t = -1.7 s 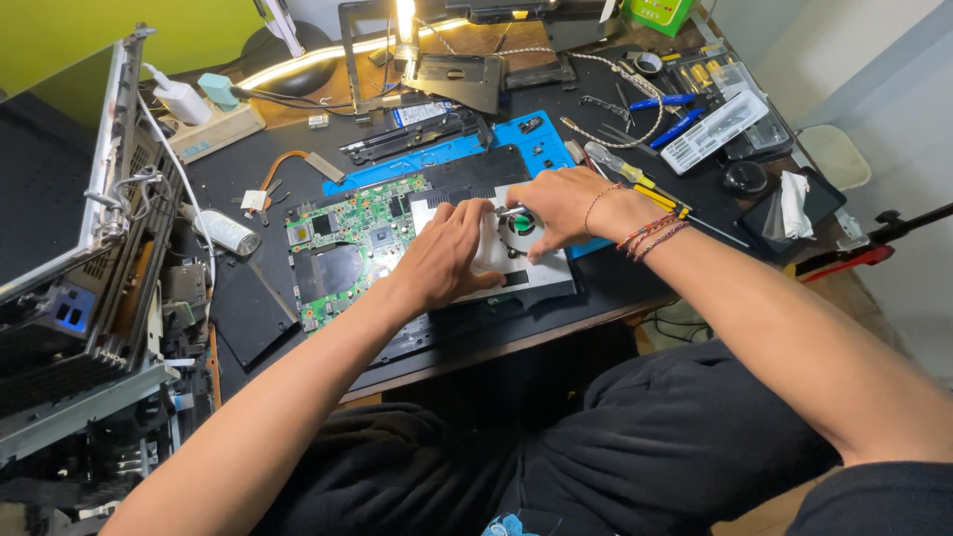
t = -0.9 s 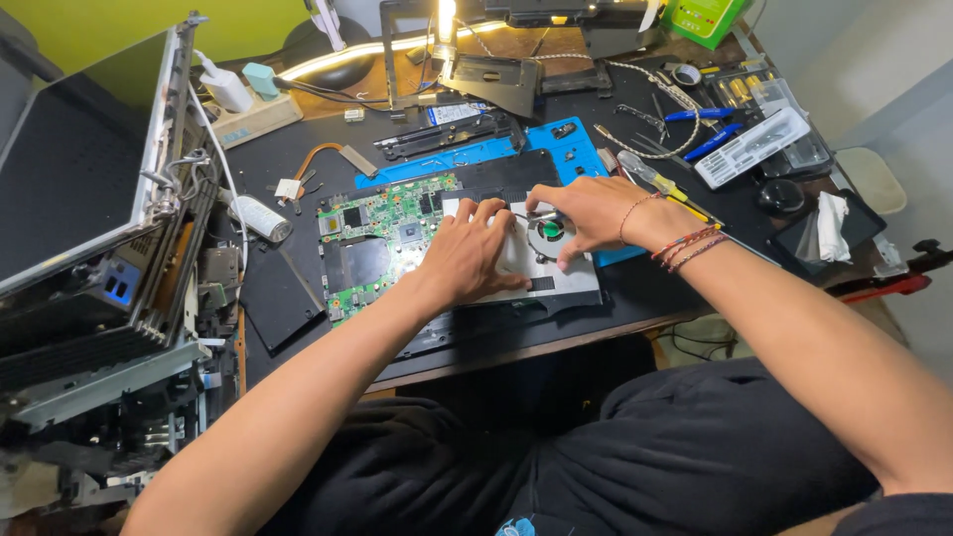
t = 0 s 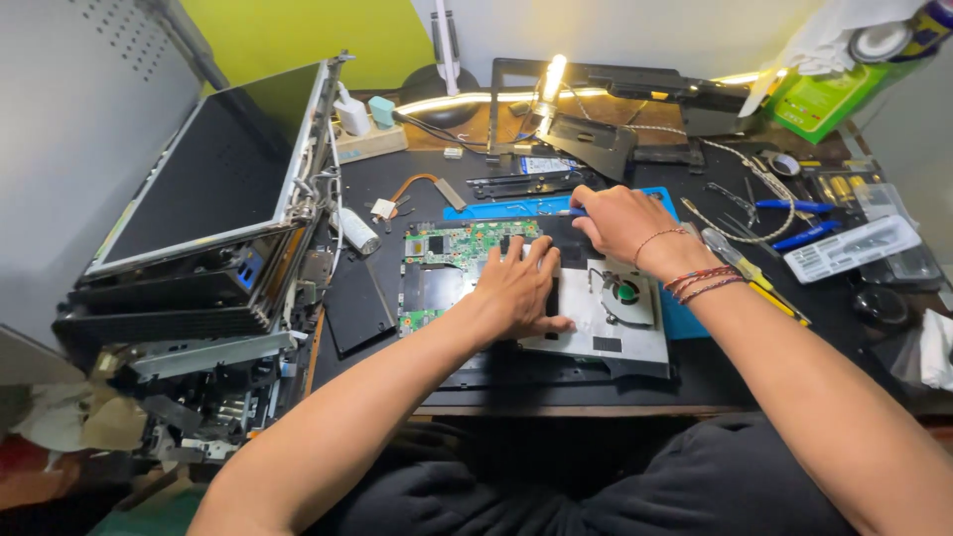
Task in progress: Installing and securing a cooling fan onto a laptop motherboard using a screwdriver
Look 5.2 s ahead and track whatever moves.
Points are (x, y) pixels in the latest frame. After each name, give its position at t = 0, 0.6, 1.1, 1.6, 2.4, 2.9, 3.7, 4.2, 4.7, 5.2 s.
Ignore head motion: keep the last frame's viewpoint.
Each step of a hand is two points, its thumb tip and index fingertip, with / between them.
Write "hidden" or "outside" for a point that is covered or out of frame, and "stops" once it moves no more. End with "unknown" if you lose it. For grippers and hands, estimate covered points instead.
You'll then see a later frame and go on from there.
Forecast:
blue-handled precision screwdriver: (575, 211) (536, 193) (536, 197) (542, 200) (540, 199) (591, 251) (613, 285) stops
left hand: (570, 324)/(551, 251) (551, 316)/(526, 245) (553, 315)/(525, 247) (551, 315)/(527, 249) (548, 315)/(532, 251) (549, 273)/(540, 245) (562, 287)/(558, 286) stops
right hand: (583, 224)/(583, 209) (562, 196)/(564, 189) (555, 198)/(564, 197) (564, 204)/(573, 204) (562, 201)/(571, 202) (614, 255)/(622, 257) (637, 289)/(644, 289) (637, 288)/(647, 291) (640, 285)/(633, 278) (640, 281)/(639, 278)

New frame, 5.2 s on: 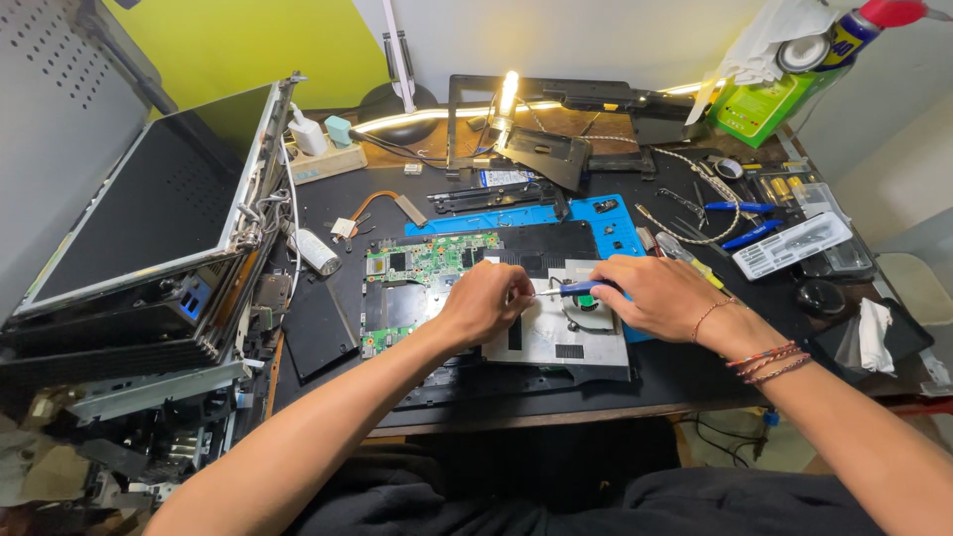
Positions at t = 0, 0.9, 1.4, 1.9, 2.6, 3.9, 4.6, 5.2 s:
blue-handled precision screwdriver: (576, 289) (576, 288) (578, 286) (583, 283) (598, 264) (582, 263) stops
left hand: (525, 301)/(526, 300) (523, 302)/(525, 302) (527, 297)/(530, 299) (544, 296)/(542, 293) (523, 313)/(531, 294) stops
right hand: (597, 289)/(597, 286) (594, 288)/(596, 284) (597, 286)/(597, 280) (590, 285)/(586, 280) (598, 268)/(597, 259) (581, 267)/(585, 261) (576, 259)/(576, 234) (568, 251)/(600, 248)

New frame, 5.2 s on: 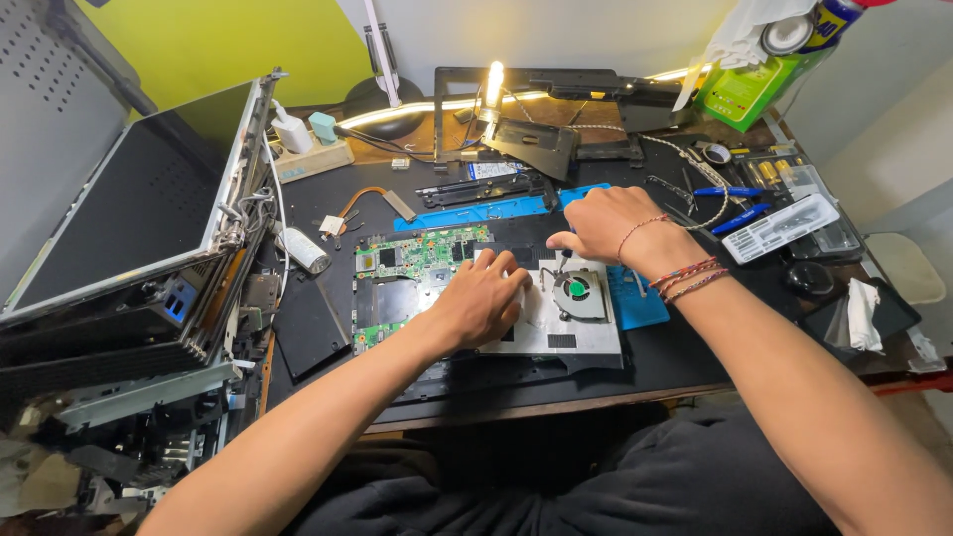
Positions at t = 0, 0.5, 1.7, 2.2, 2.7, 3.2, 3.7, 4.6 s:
left hand: (510, 305)/(516, 288) (514, 306)/(522, 286) (517, 314)/(553, 287) (517, 313)/(551, 288) (516, 312)/(554, 286) (517, 313)/(555, 286) (517, 312)/(555, 286) (553, 276)/(558, 268)
right hand: (556, 241)/(587, 236) (569, 261)/(566, 247) (561, 255)/(586, 248) (565, 263)/(574, 249) (567, 263)/(577, 251) (565, 261)/(578, 249) (568, 262)/(579, 250) (581, 255)/(582, 248)

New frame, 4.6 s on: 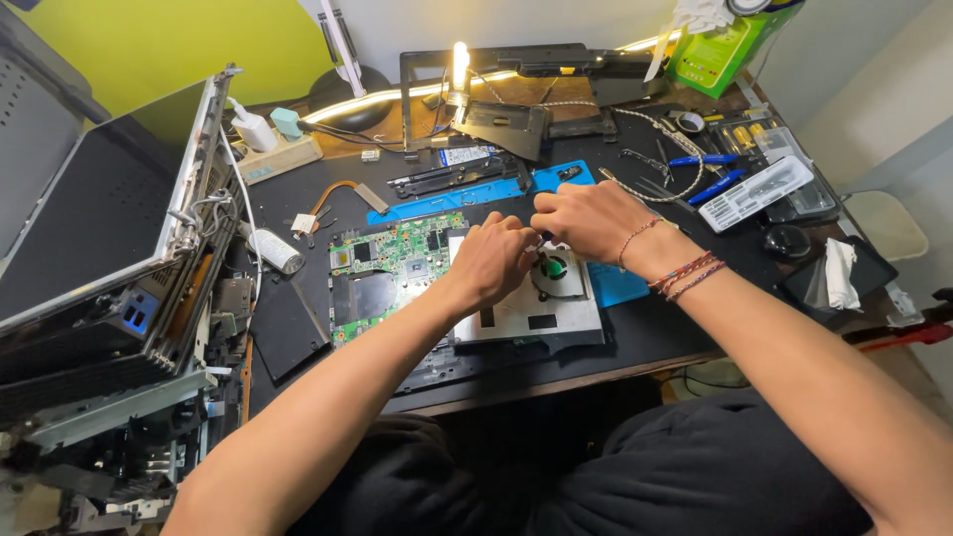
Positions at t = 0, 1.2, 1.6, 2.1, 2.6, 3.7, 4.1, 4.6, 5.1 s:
blue-handled precision screwdriver: (545, 235) (659, 239) (655, 242) (645, 236) (645, 236) (576, 236) (562, 236) stops
right hand: (554, 234)/(554, 227) (672, 243)/(668, 233) (665, 246)/(663, 236) (651, 241)/(659, 236) (653, 244)/(661, 239) (580, 238)/(577, 234) (566, 239)/(567, 233) (564, 236)/(565, 229) (562, 234)/(559, 229)

